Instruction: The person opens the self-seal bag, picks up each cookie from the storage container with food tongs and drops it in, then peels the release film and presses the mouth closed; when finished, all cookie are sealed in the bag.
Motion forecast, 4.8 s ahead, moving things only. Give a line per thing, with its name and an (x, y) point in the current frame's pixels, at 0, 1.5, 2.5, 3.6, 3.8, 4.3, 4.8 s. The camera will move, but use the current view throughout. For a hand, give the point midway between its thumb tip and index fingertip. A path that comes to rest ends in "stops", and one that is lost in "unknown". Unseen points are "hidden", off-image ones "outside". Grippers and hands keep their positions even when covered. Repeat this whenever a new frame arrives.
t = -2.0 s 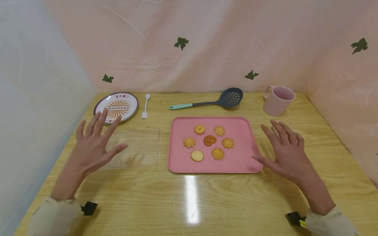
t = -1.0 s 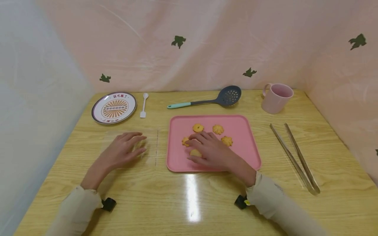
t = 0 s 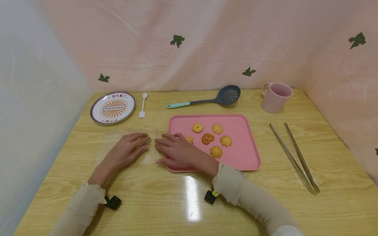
left hand: (150, 144) (142, 139) stops
right hand: (156, 153) (156, 155) (165, 150) (227, 139) (239, 138) (261, 139) (282, 142)

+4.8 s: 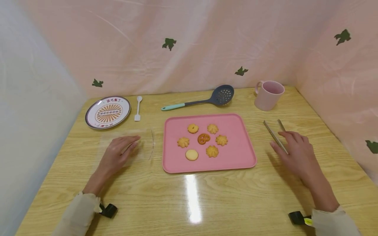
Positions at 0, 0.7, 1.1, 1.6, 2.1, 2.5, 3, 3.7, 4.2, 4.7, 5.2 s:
metal food tongs: (282, 140) (282, 140) (287, 149) (287, 150) (287, 149) (286, 145) (275, 140) (253, 138) (232, 138) (222, 140) (220, 140)
right hand: (276, 138) (289, 144) (288, 147) (287, 148) (288, 147) (287, 144) (276, 141) (254, 139) (241, 138) (234, 139) (230, 138)

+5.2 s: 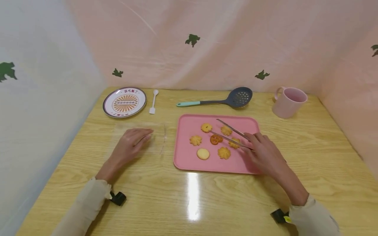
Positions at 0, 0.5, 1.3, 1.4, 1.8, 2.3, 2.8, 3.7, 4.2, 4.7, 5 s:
metal food tongs: (242, 140) (239, 139) (235, 139) (235, 139) (234, 139) (234, 139) (234, 139) (216, 138) (200, 141) (187, 141) (179, 142)
round cookie with dark center dot: (207, 128) (207, 128) (207, 128) (207, 128) (206, 127) (206, 128) (206, 127) (188, 130) (171, 135) (158, 137) (153, 139)
right hand: (244, 142) (241, 141) (236, 139) (236, 139) (235, 140) (234, 141) (235, 141) (217, 141) (200, 144) (189, 144) (181, 144)

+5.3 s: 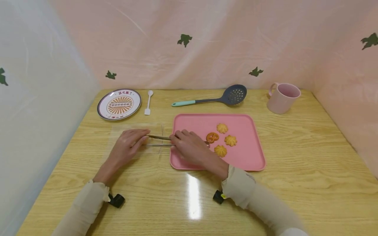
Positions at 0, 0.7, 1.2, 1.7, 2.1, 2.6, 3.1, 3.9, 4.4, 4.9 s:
metal food tongs: (171, 142) (168, 142) (177, 142) (189, 141) (205, 139) (227, 138) (245, 140) (252, 142) stops
right hand: (172, 144) (169, 143) (178, 144) (191, 144) (207, 141) (227, 139) (245, 140) (253, 142) stops

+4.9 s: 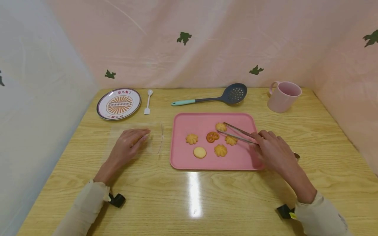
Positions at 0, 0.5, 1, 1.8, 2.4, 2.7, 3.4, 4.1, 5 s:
metal food tongs: (252, 140) (248, 138) (239, 137) (224, 137) (206, 138) (200, 139) (189, 139) (178, 140) (172, 142)
ridged swirl butter cookie: (221, 127) (218, 125) (209, 126) (192, 128) (176, 132) (170, 135) (159, 136) (149, 138) (145, 142)
right hand: (252, 142) (250, 140) (240, 139) (224, 139) (209, 140) (202, 141) (189, 142) (178, 142) (173, 144)

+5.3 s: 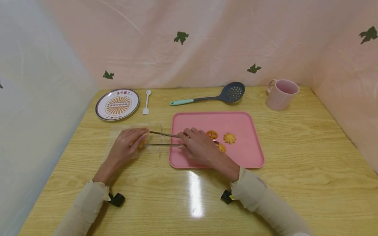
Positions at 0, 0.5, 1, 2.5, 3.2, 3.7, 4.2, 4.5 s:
metal food tongs: (177, 141) (190, 139) (204, 140) (221, 144) (221, 144) (221, 143) (214, 142) (208, 141)
flower-shaped butter cookie: (190, 138) (190, 138) (190, 138) (190, 138) (190, 138) (190, 136) (183, 136) (178, 136)
right hand: (179, 142) (192, 142) (206, 142) (223, 145) (222, 145) (221, 145) (214, 143) (210, 144)

